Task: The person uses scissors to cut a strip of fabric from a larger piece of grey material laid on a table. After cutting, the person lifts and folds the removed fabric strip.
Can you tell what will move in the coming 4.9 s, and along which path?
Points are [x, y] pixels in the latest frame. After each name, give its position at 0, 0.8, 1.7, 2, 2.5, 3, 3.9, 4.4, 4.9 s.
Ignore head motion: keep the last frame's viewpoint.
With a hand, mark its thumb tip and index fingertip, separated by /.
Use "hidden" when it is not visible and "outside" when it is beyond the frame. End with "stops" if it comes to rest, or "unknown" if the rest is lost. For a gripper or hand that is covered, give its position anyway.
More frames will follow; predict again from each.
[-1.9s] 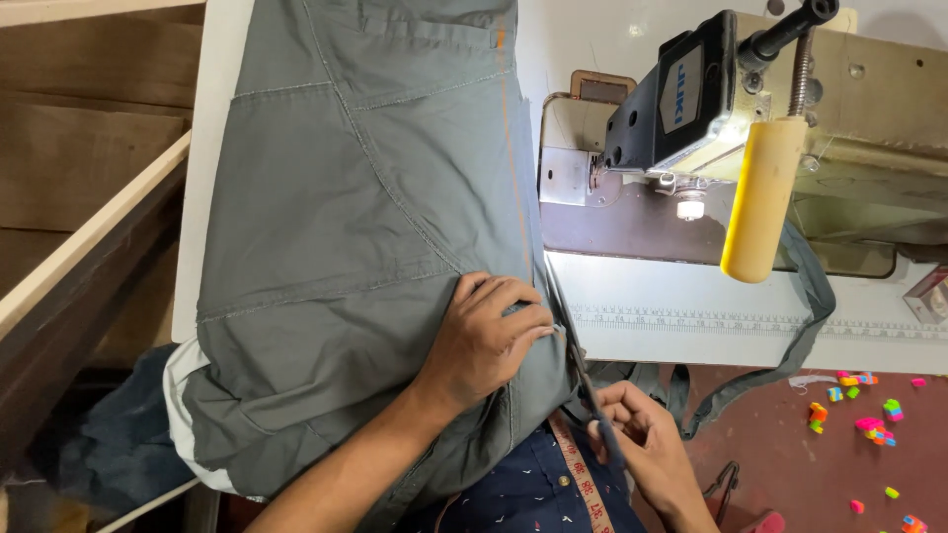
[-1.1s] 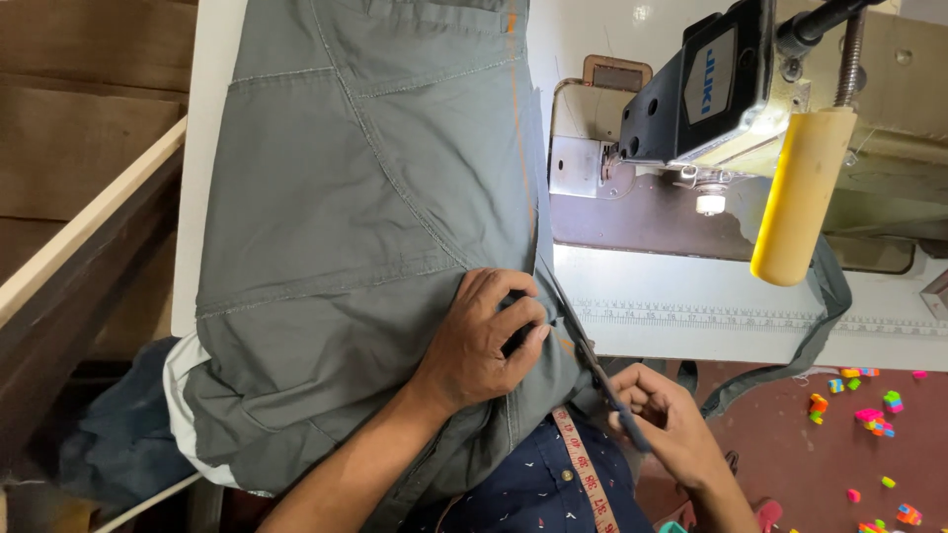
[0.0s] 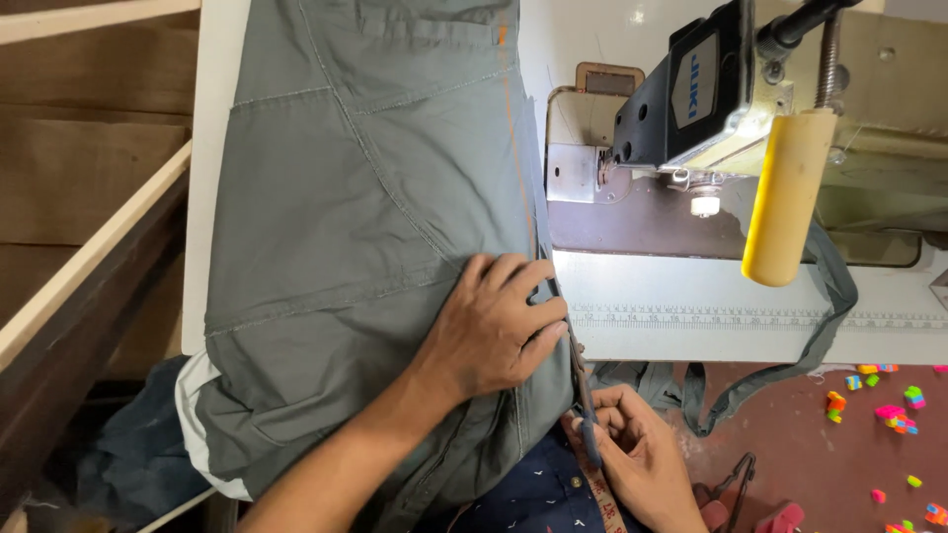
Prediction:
metal scissors with dark handles: [579, 363] [586, 376] [577, 350] [564, 307] [567, 307] [563, 282] [556, 252] [557, 249] [556, 229]
left hand: [559, 325]/[547, 316] [512, 300]/[528, 280] [512, 298]/[527, 274] [515, 298]/[526, 268] [517, 235]/[510, 193] [515, 234]/[511, 181] [516, 230]/[510, 178] [512, 173]/[507, 129] [511, 169]/[506, 107]
right hand: [581, 413]/[578, 422] [590, 423]/[579, 415] [571, 396]/[573, 400] [562, 366]/[562, 369] [567, 369]/[569, 374] [562, 343]/[564, 345] [555, 311]/[558, 313] [558, 307]/[559, 308] [554, 290]/[559, 290]

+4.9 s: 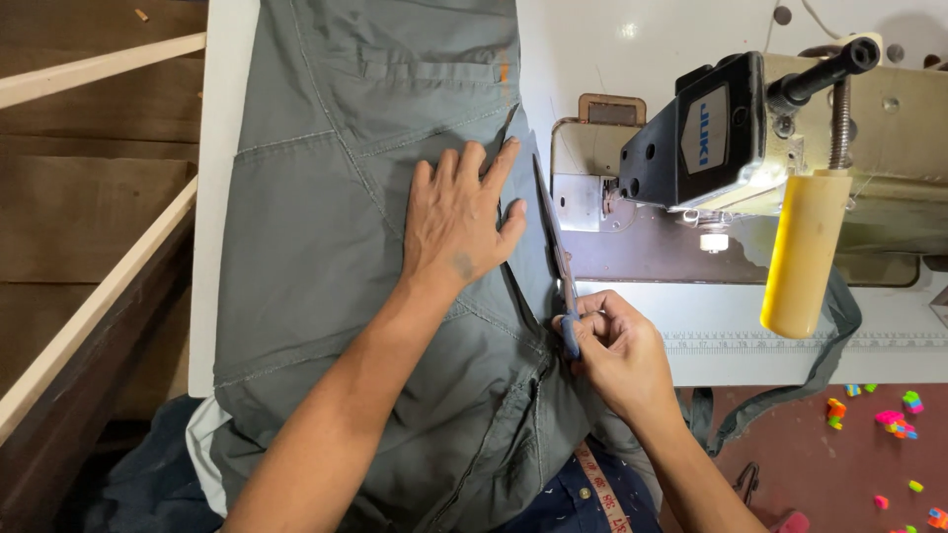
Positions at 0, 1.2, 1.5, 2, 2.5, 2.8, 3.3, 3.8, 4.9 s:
metal scissors with dark handles: [563, 259] [560, 230] [566, 224] [704, 321] [783, 282] [780, 303] stops
long grey fabric strip: [749, 410] [749, 410] [749, 410] [749, 410] [749, 410] [779, 411] [846, 440] [702, 341] [683, 338]
grey trousers: [378, 278] [379, 281] [378, 278] [396, 290] [363, 251] [342, 226] stops
left hand: [518, 203]/[513, 143] [520, 203]/[516, 136] [522, 196]/[512, 116] [505, 123]/[485, 49] unknown
right hand: [562, 320]/[567, 319] [554, 288]/[560, 288] [561, 285]/[563, 285] [715, 392]/[727, 378] [784, 347]/[792, 314] [854, 330]/[879, 322] outside [842, 321]/[857, 299] [719, 310]/[713, 308]

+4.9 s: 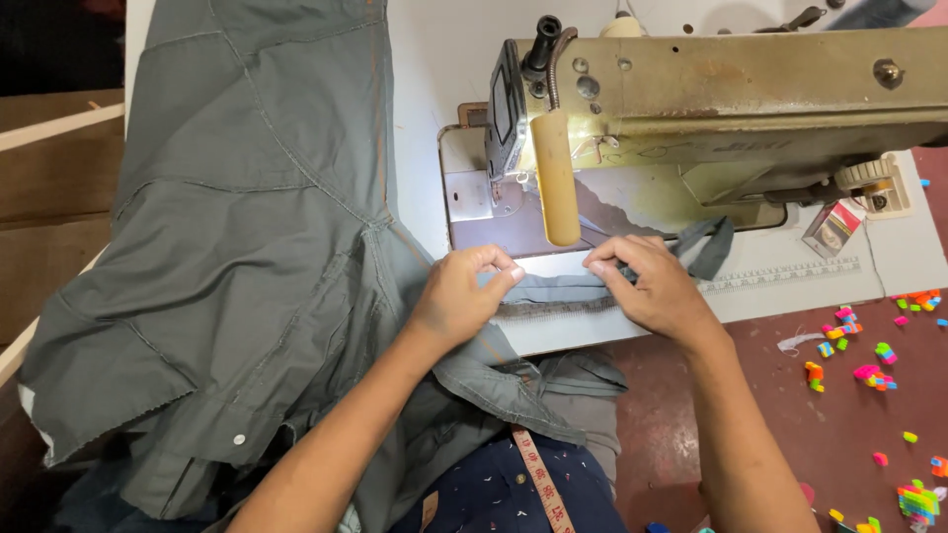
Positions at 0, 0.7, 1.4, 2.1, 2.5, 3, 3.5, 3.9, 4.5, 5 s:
long grey fabric strip: [551, 289] [546, 277] [534, 286] [496, 288] [494, 295] [477, 301] [490, 297] [509, 284] [504, 270] [476, 253]
grey trousers: [259, 244] [259, 244] [259, 244] [259, 244] [259, 244] [272, 257] [239, 280] stops
left hand: [514, 270]/[516, 274] [486, 259]/[490, 265] [489, 257]/[484, 261] [456, 322]/[451, 295] [458, 319]/[452, 304] [399, 268]/[414, 246] [451, 286]/[445, 255] [495, 295]/[493, 278] [464, 263]/[472, 251] [403, 255]/[415, 238]
right hand: [591, 264]/[587, 263] [636, 271]/[635, 254] [632, 273]/[628, 271] [628, 250]/[633, 258] [620, 263]/[620, 254] [528, 304]/[525, 286] [533, 294]/[535, 283] [539, 287]/[537, 274] [581, 271]/[576, 258] [640, 242]/[637, 237]

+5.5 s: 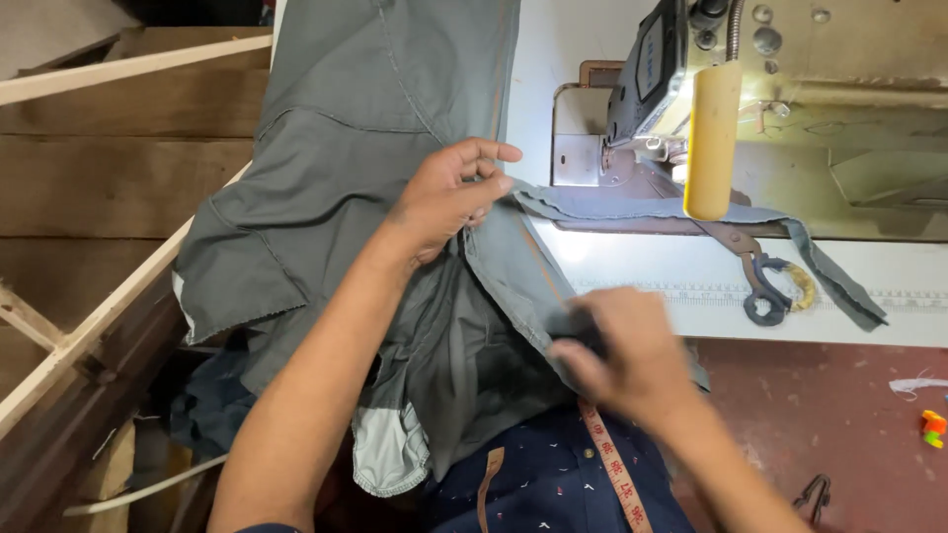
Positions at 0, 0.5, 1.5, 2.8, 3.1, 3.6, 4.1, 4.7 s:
long grey fabric strip: [541, 200] [548, 218] [554, 193] [559, 199] [560, 204] [561, 211] [562, 218] [542, 196]
left hand: [507, 182]/[514, 154] [544, 235]/[536, 246] [529, 106]/[486, 127] [535, 112]/[531, 108] [535, 121]/[532, 118] [541, 136]/[539, 139] [543, 158]/[536, 158] [481, 123]/[475, 131]
right hand: [563, 332]/[578, 296] [602, 297]/[594, 307] [606, 326]/[585, 330] [616, 364]/[593, 374] [622, 369]/[600, 382] [625, 372]/[608, 378] [641, 373]/[637, 389] [674, 342]/[672, 354]

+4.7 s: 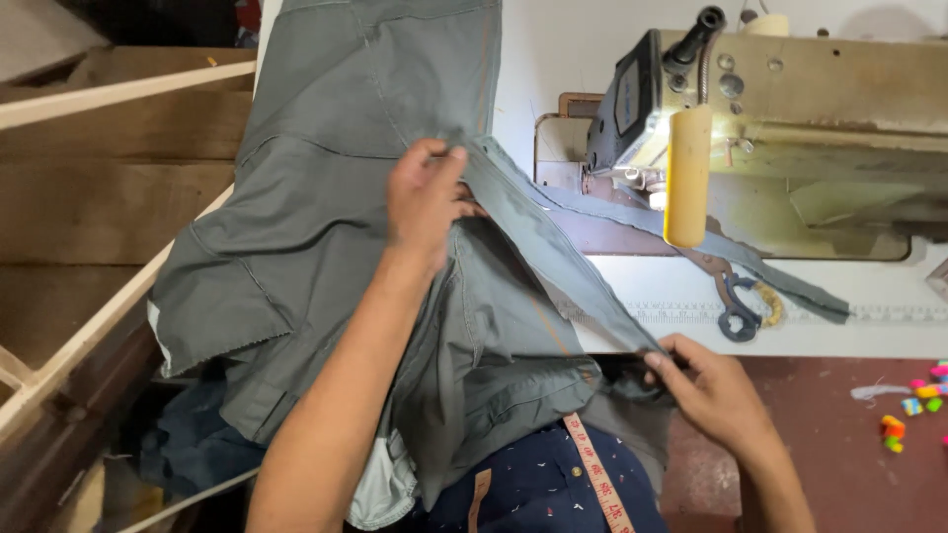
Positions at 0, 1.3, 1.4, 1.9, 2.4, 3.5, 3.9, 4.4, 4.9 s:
long grey fabric strip: [521, 222] [508, 238] [505, 238] [516, 261] [525, 226] [574, 192] [584, 207] stops
left hand: [463, 153]/[457, 160] [582, 322]/[565, 330] [579, 327]/[572, 328] [587, 364]/[560, 370] [573, 367]/[566, 369] [616, 297]/[578, 221] [652, 372]/[619, 286] [648, 405]/[631, 322] [646, 399]/[629, 317]
right hand: [650, 361]/[649, 373] [617, 374]/[603, 396] [616, 371]/[605, 387] [519, 234]/[521, 238] [539, 215]/[542, 223] [571, 218]/[548, 203] [579, 212]/[562, 202] [589, 212]/[559, 194] [584, 216]/[554, 197]

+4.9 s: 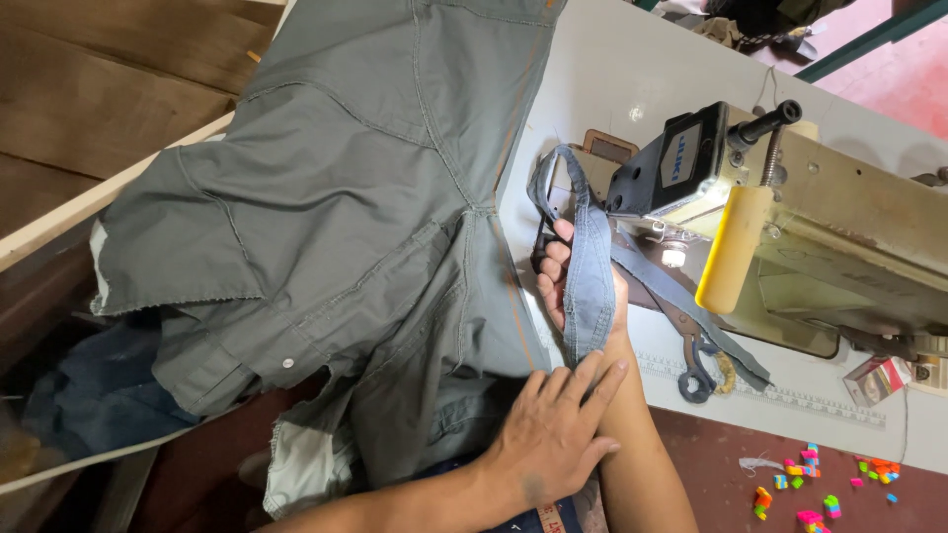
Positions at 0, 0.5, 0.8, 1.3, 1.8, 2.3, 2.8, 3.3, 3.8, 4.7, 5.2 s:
long grey fabric strip: [590, 249] [593, 248] [594, 249] [596, 251] [595, 254] [594, 251] [596, 255] [593, 253] [593, 251] [561, 255] [553, 251]
left hand: [616, 443]/[620, 362] [613, 453]/[624, 377] [611, 446]/[622, 377] [603, 405]/[599, 328] [601, 418]/[599, 344] [528, 294]/[537, 277] [499, 256]/[499, 240] [558, 300]/[560, 270] [608, 341]/[593, 290] [532, 303]/[531, 314] [524, 295]/[527, 312]
right hand: [584, 252]/[562, 226] [585, 249]/[564, 223] [586, 248]/[565, 223] [602, 238]/[570, 219] [603, 233]/[567, 216] [609, 241]/[565, 216] [612, 239]/[567, 215] [605, 244]/[561, 219] [602, 245]/[559, 222] [571, 247]/[564, 246] [586, 250]/[564, 236]

